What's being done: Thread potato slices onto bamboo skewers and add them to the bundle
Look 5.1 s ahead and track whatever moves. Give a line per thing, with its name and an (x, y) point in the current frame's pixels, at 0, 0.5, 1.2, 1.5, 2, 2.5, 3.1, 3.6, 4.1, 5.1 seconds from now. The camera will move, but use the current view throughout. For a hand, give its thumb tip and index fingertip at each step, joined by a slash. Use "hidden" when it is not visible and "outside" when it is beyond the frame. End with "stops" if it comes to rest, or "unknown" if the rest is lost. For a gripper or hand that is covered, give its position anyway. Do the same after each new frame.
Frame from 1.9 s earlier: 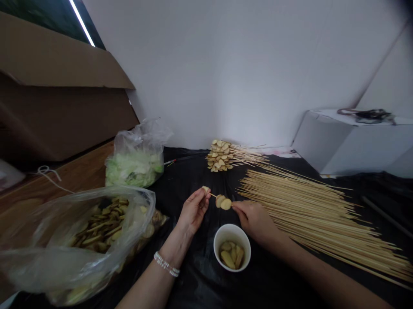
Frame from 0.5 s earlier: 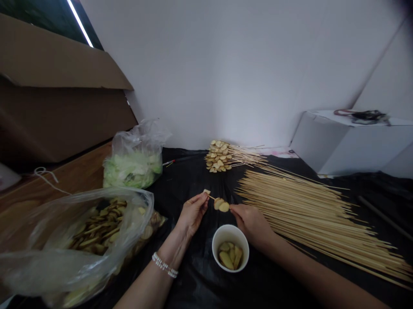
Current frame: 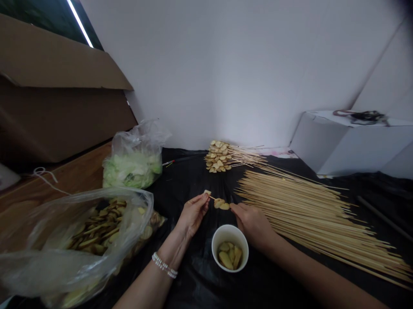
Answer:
left hand: (209, 196)/(208, 195) (211, 196)/(210, 196) (210, 193)/(210, 193) (212, 194)/(212, 195) (214, 196)/(213, 197) (216, 199)/(217, 196) (216, 203)/(215, 197) (218, 199)/(209, 197) (216, 197)/(203, 198) (218, 198)/(218, 192)

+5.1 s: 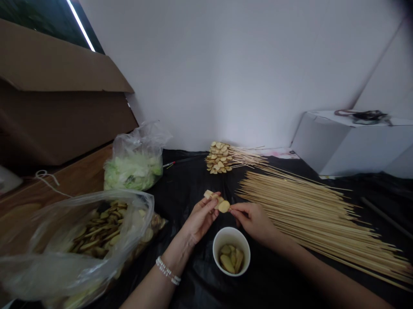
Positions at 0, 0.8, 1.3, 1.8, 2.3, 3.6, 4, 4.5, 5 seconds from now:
bamboo skewer loaded with potato slices: (222, 205) (221, 204) (221, 204) (221, 206) (221, 206) (241, 176) (245, 150) (223, 135) (221, 143)
left hand: (218, 200)/(219, 194) (213, 195)/(217, 193) (216, 199)/(218, 195) (218, 200)/(220, 198) (220, 201)/(224, 200) (221, 203)/(222, 199) (220, 204)/(222, 201) (218, 203)/(222, 205) (218, 202)/(221, 205)
right hand: (231, 211)/(230, 222) (233, 211)/(230, 220) (233, 211)/(230, 219) (233, 212)/(230, 222) (232, 212)/(228, 221) (257, 182)/(254, 184) (256, 154)/(252, 155) (233, 137)/(231, 138) (231, 146)/(228, 148)

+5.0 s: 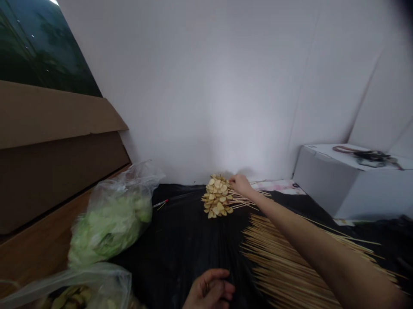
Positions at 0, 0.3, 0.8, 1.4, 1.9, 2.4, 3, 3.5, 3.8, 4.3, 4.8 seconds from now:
right hand: (232, 182)/(229, 183) (234, 181)/(231, 181) (234, 184)/(232, 187) (172, 193)/(177, 189) (224, 254)/(214, 248) (342, 300)/(328, 297) (279, 251)/(272, 254) (283, 251)/(277, 256) (283, 252)/(281, 258) (285, 253)/(282, 260) (288, 255)/(284, 260)

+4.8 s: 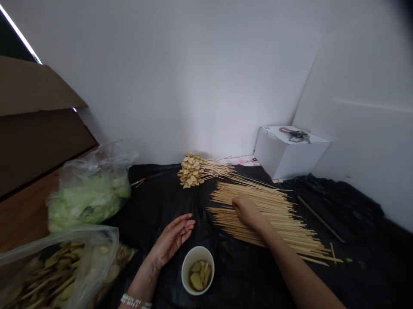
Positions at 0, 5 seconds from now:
bare bamboo skewer: (230, 204) (212, 215)
left hand: (188, 222)/(191, 215) (93, 250)/(99, 248)
right hand: (236, 205)/(234, 209) (219, 219)/(216, 219)

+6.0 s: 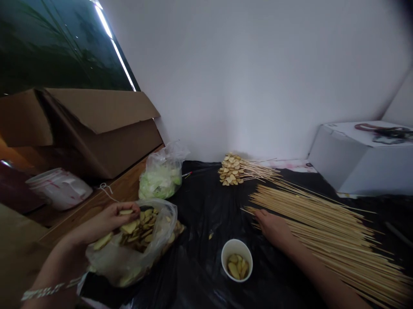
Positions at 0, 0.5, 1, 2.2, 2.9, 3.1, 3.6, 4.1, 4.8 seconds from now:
handful of potato slices: (126, 227) (220, 232) (240, 239) (238, 261) stops
round potato slice: hidden hidden hidden hidden hidden hidden hidden (234, 249) (230, 209)
left hand: (140, 214)/(137, 217) (231, 220)/(227, 223) (248, 234)/(245, 238) (269, 253)/(275, 248) (271, 266)/(275, 266) unknown

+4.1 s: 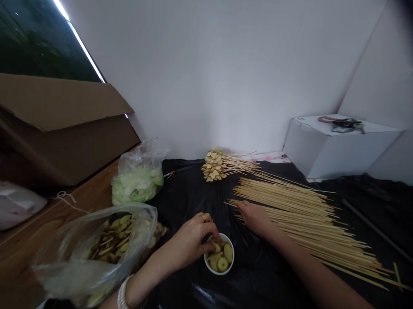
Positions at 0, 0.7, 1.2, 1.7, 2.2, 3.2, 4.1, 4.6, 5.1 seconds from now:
bare bamboo skewer: (235, 206) (234, 206) (230, 203) (227, 207) (227, 208) stops
round potato slice: (216, 245) (213, 205) (209, 201) (209, 201) (209, 201) (212, 204) (210, 202) (211, 205) (212, 206)
left hand: (218, 247)/(219, 244) (215, 204)/(216, 199) (210, 201)/(210, 196) (211, 203)/(212, 197) (212, 203)/(213, 199) (218, 210)/(217, 202) (213, 204)/(215, 200) (214, 202)/(217, 206) (214, 202)/(218, 207)
right hand: (240, 210)/(239, 209) (240, 209)/(239, 210) (241, 210)/(232, 206) (237, 214)/(228, 207) (238, 215)/(228, 208) (235, 214)/(231, 217) (235, 213)/(228, 209) (237, 215)/(230, 212) (235, 216)/(230, 217)

